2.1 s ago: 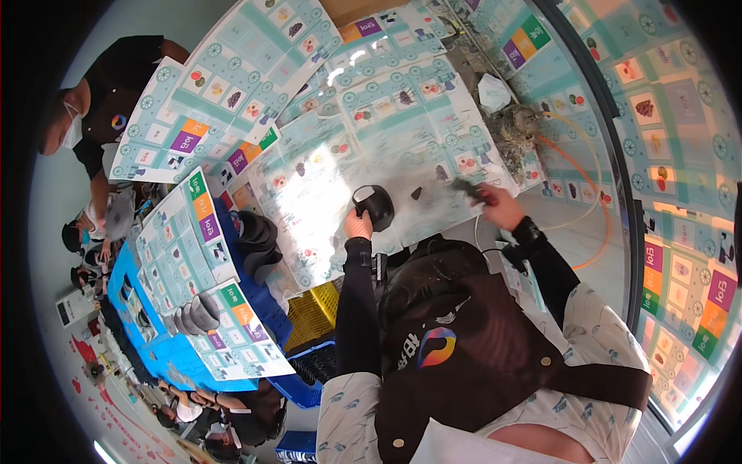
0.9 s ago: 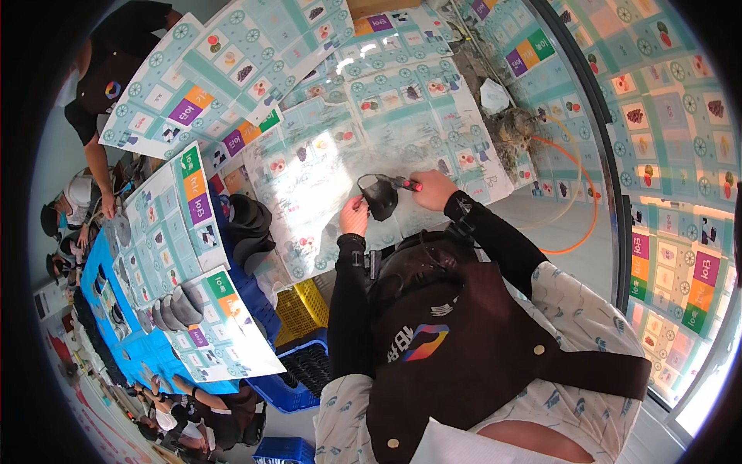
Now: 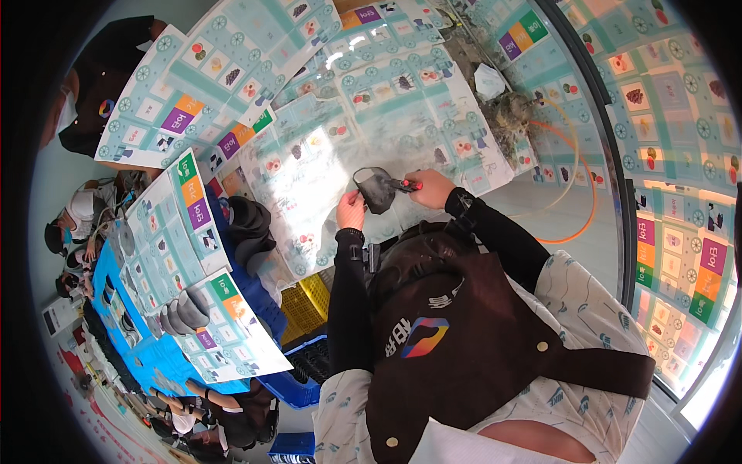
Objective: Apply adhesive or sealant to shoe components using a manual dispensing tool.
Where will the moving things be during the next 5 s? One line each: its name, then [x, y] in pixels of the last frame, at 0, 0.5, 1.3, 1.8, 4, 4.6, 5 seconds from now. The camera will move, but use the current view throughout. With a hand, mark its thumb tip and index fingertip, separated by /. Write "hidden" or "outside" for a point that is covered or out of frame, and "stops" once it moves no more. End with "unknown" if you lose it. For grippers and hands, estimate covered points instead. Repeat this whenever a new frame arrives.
adhesive spray gun with red knob: [407, 184] [411, 187] [397, 189] [378, 179] [498, 159] stops
black shoe piece with white label: [374, 189] [377, 189] [371, 190] [368, 192] [211, 300] [206, 305] [206, 305]
black shoe piece with white label: hidden hidden hidden hidden hidden [254, 247] [329, 238]
left hand: [360, 191]/[357, 188] [367, 188]/[361, 186] [355, 195]/[347, 193] [331, 210]/[325, 208] [194, 305]/[192, 302] [272, 247]/[268, 245] [327, 264]/[332, 250]
right hand: [414, 194]/[410, 188] [418, 192]/[416, 188] [407, 196]/[405, 193] [387, 185]/[387, 184] [508, 172]/[505, 156] [500, 195]/[499, 182] [417, 208]/[413, 201]

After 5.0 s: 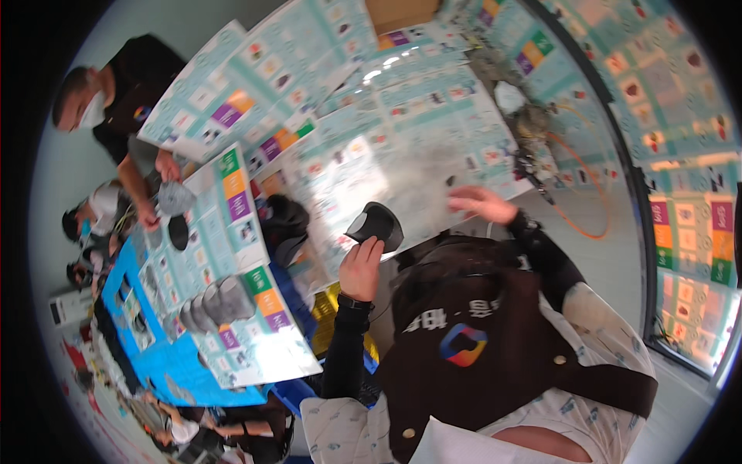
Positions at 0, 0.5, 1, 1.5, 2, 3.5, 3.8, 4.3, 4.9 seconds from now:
adhesive spray gun with red knob: [526, 166] [526, 166] [520, 166] [522, 160] [433, 173] [447, 179] [449, 188] [443, 186] [443, 193]
black shoe piece with white label: [376, 227] [424, 180] [390, 230] [400, 204] [405, 202] stops
left hand: [372, 254]/[378, 239] [426, 187]/[421, 176] [385, 228]/[380, 228] [396, 205]/[389, 206] [392, 201]/[391, 202] stops
right hand: [458, 199]/[452, 197] [443, 180]/[445, 163] [522, 175]/[522, 159] [524, 173]/[525, 160] [438, 182]/[438, 179] [454, 187]/[451, 186] [454, 192]/[452, 191] [447, 192]/[444, 191] [448, 197]/[440, 195]

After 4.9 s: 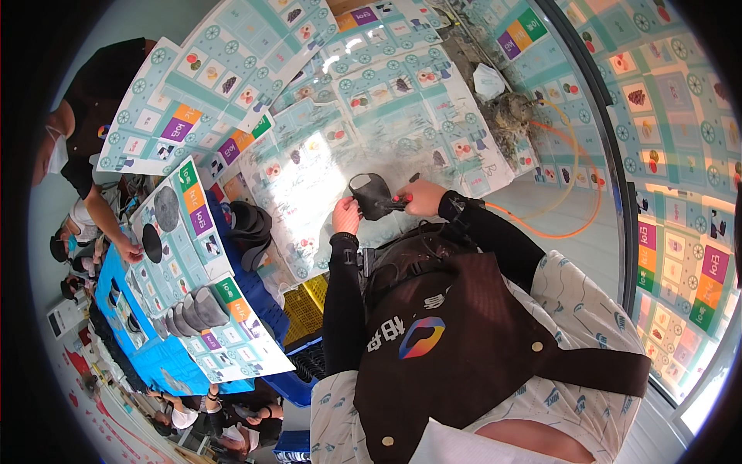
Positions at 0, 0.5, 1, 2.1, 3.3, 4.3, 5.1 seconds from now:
adhesive spray gun with red knob: [399, 202] [400, 202] [404, 202] [405, 200] [409, 189] [384, 193] [376, 198]
left hand: [354, 197]/[354, 194] [354, 197]/[354, 194] [354, 196]/[353, 194] [354, 196]/[353, 193] [363, 194]/[356, 192] [345, 200]/[340, 197] [325, 226]/[321, 222]
right hand: [407, 202]/[399, 198] [409, 201]/[403, 197] [412, 201]/[402, 197] [412, 201]/[404, 196] [418, 193]/[413, 190] [392, 199]/[390, 193] [385, 199]/[386, 197]

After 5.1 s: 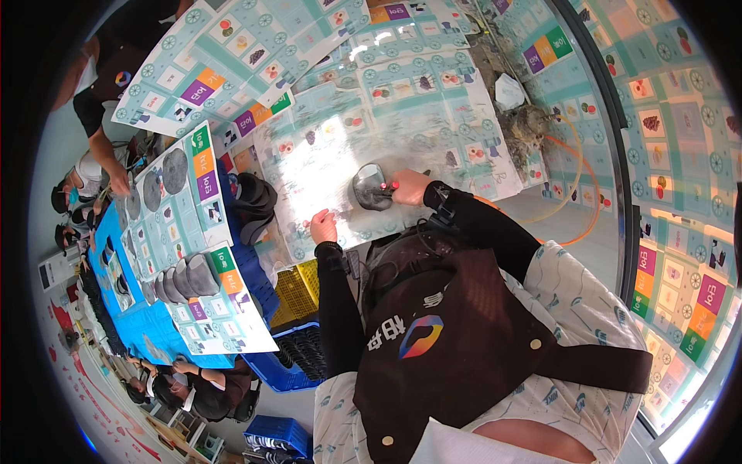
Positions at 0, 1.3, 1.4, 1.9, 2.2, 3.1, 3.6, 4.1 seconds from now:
adhesive spray gun with red knob: [386, 187] [514, 171] [501, 172] [498, 166] [490, 183] [489, 193] hidden hidden
black shoe piece with white label: [371, 188] [372, 198] [324, 235] [201, 333] [185, 322] stops
left hand: [330, 211]/[325, 207] [352, 207]/[348, 206] [303, 243]/[299, 243] [191, 338]/[190, 341] [178, 327]/[176, 326] [153, 320]/[147, 310] [198, 360]/[190, 338] unknown
right hand: [394, 190]/[395, 189] [513, 180]/[520, 162] [503, 179]/[510, 159] [495, 169]/[494, 154] [489, 192]/[485, 179] unknown

